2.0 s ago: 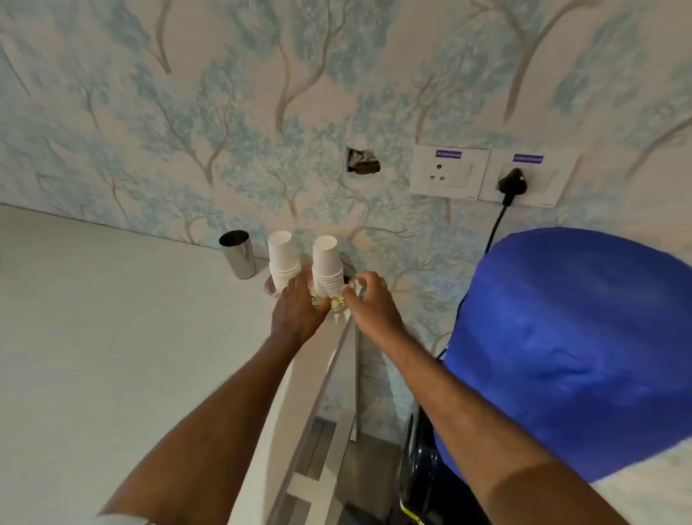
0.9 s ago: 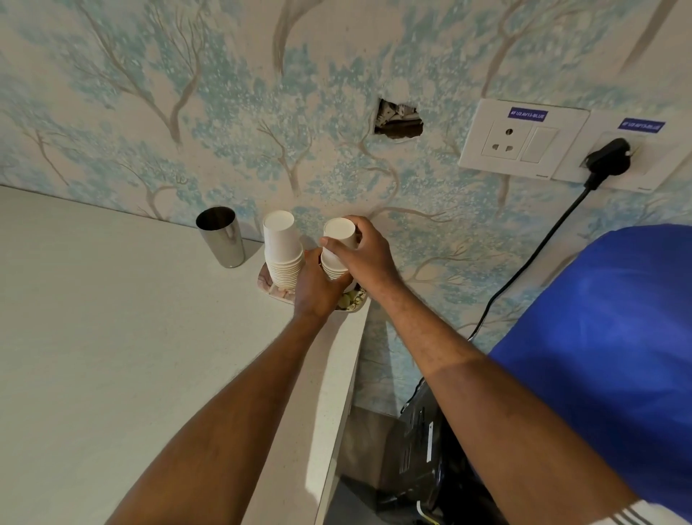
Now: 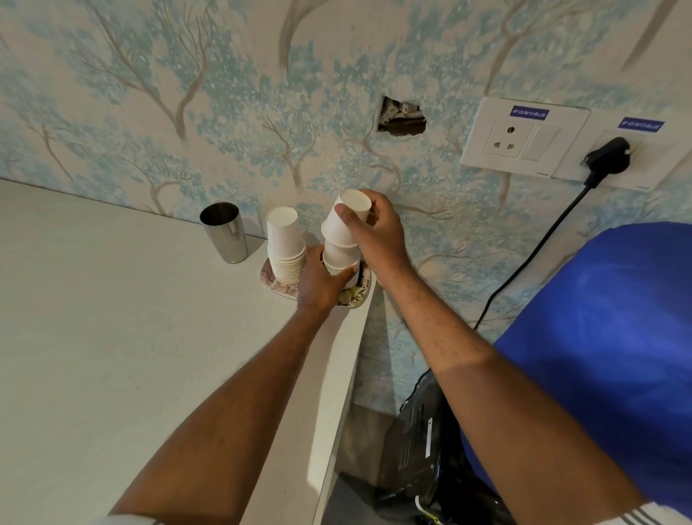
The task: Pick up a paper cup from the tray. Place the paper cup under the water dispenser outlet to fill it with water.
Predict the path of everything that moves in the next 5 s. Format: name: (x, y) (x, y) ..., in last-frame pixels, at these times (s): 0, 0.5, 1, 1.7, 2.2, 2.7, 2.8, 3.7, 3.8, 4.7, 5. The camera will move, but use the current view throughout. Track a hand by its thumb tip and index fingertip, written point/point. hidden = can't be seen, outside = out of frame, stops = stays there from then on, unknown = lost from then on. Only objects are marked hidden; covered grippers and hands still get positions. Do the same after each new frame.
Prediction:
white paper cup: (345, 218) (380, 250) (464, 401) outside outside outside outside outside outside outside outside
left hand: (358, 267)/(331, 249) (350, 275)/(330, 257) (468, 412)/(452, 386) outside outside/(480, 508) outside/(478, 501) outside/(477, 500) outside/(474, 504) outside/(474, 504) outside/(474, 505) outside/(473, 505)
right hand: (340, 209)/(356, 195) (413, 248)/(390, 249) (492, 416)/(454, 399) outside outside outside outside outside outside outside outside

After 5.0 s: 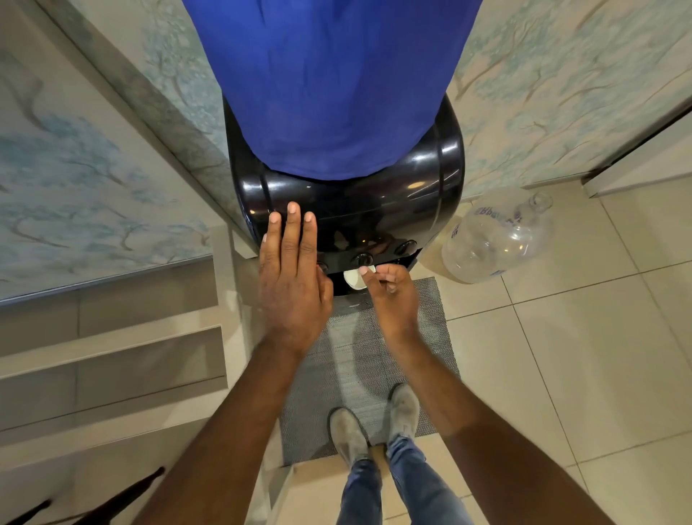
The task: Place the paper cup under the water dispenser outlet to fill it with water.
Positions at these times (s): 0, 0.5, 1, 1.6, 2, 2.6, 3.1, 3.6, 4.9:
right hand: (366, 271)/(374, 273) (363, 266)/(378, 265) (362, 261)/(387, 261) (363, 261)/(388, 262) (363, 260)/(388, 262) (362, 261)/(388, 261) (363, 261)/(389, 261) (363, 262)/(389, 261) (365, 270)/(384, 266)

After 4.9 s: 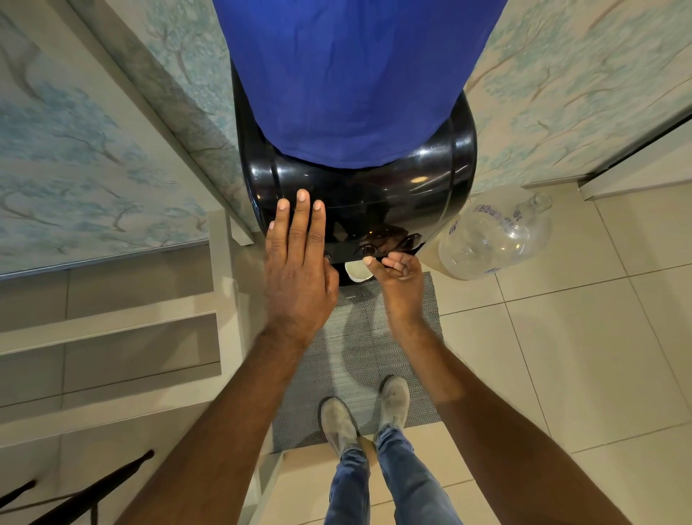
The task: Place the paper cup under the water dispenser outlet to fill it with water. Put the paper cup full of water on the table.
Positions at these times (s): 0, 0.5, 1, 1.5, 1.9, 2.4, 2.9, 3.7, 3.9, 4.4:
white paper cup: (359, 271) (359, 271) (358, 271) (364, 272) (381, 301) (416, 283) outside hidden hidden hidden
left hand: (320, 257)/(309, 201) (320, 256)/(308, 202) (321, 255)/(309, 203) (322, 256)/(308, 204) (323, 263)/(311, 205) (308, 261)/(279, 194) outside outside outside outside
right hand: (368, 262)/(387, 258) (354, 286)/(388, 266) (341, 281)/(369, 262) (350, 282)/(372, 263) (362, 316)/(386, 288) (368, 303)/(410, 246) (89, 163)/(137, 4) outside outside outside

